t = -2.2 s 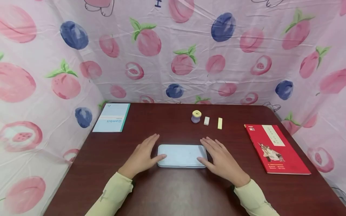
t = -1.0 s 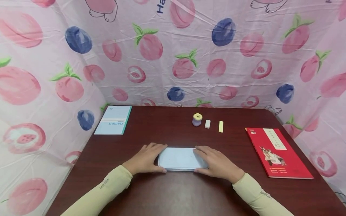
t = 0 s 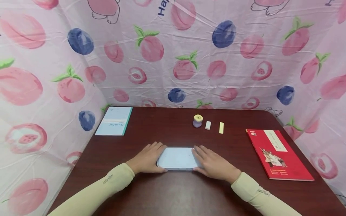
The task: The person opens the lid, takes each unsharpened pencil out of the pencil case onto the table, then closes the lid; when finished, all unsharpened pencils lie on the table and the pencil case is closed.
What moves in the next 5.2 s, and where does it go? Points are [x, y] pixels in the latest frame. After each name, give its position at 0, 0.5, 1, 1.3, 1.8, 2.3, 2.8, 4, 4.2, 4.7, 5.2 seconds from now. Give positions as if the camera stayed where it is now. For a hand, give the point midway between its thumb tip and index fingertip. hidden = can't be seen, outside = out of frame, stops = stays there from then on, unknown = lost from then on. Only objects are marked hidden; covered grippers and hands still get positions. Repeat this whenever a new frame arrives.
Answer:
light blue pencil case: [181, 158] [180, 159] [181, 159] [181, 159] [182, 158] [182, 152] [182, 148] stops
left hand: [171, 159] [171, 158] [171, 158] [170, 157] [168, 153] [165, 150] [166, 149] [167, 154] [167, 154] [167, 153] [166, 151]
right hand: [196, 160] [196, 161] [197, 158] [197, 158] [201, 151] [201, 135] [198, 133] [195, 140] [196, 139] [201, 152] [202, 155]

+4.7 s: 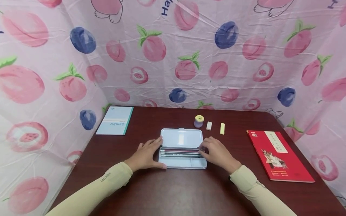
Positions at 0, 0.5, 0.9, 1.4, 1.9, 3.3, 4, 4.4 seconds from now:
green pencil: [182, 155] [182, 155] [182, 155] [182, 155] [182, 155] [189, 156] [200, 155] [206, 154]
right hand: [202, 152] [203, 156] [202, 156] [202, 156] [203, 155] [212, 158] [223, 158] [228, 156]

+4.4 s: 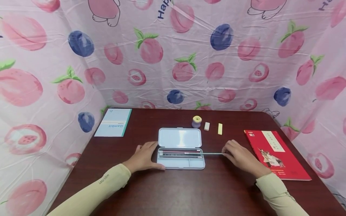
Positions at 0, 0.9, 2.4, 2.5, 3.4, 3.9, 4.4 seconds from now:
green pencil: [204, 154] [214, 152] [222, 152] stops
right hand: [226, 156] [236, 155] [241, 154] [240, 155] [224, 151] [206, 153] [203, 154]

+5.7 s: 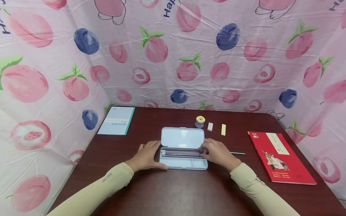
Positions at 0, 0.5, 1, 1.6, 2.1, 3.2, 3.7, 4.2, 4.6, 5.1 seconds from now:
dark pencil with white end: [184, 154] [184, 154] [184, 153] [186, 153] [194, 154] [210, 156] [216, 158] [223, 159] [227, 161] [230, 161]
right hand: [204, 155] [205, 155] [205, 155] [209, 154] [217, 157] [232, 160] [238, 162] [244, 165] [249, 166] [252, 168]

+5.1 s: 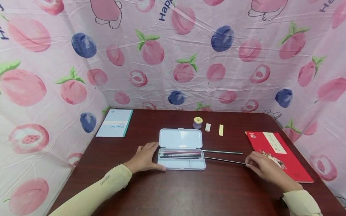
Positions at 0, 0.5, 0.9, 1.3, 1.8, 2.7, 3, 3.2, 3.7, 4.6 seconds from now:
right hand: [250, 167] [251, 167] [249, 167] [248, 167] [247, 167] [220, 158] [210, 156] [205, 155] [203, 156] [202, 156]

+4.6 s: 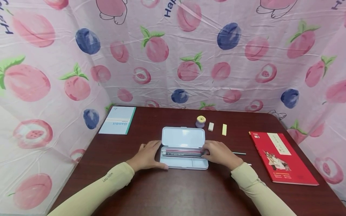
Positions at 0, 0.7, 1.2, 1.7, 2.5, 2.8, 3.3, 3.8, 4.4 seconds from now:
black pencil: [184, 154] [184, 154] [184, 154] [184, 154] [185, 154] [185, 154] [190, 153] [198, 154] [206, 156]
right hand: [205, 156] [206, 155] [205, 155] [205, 157] [205, 156] [207, 156] [213, 156] [220, 158] [227, 160]

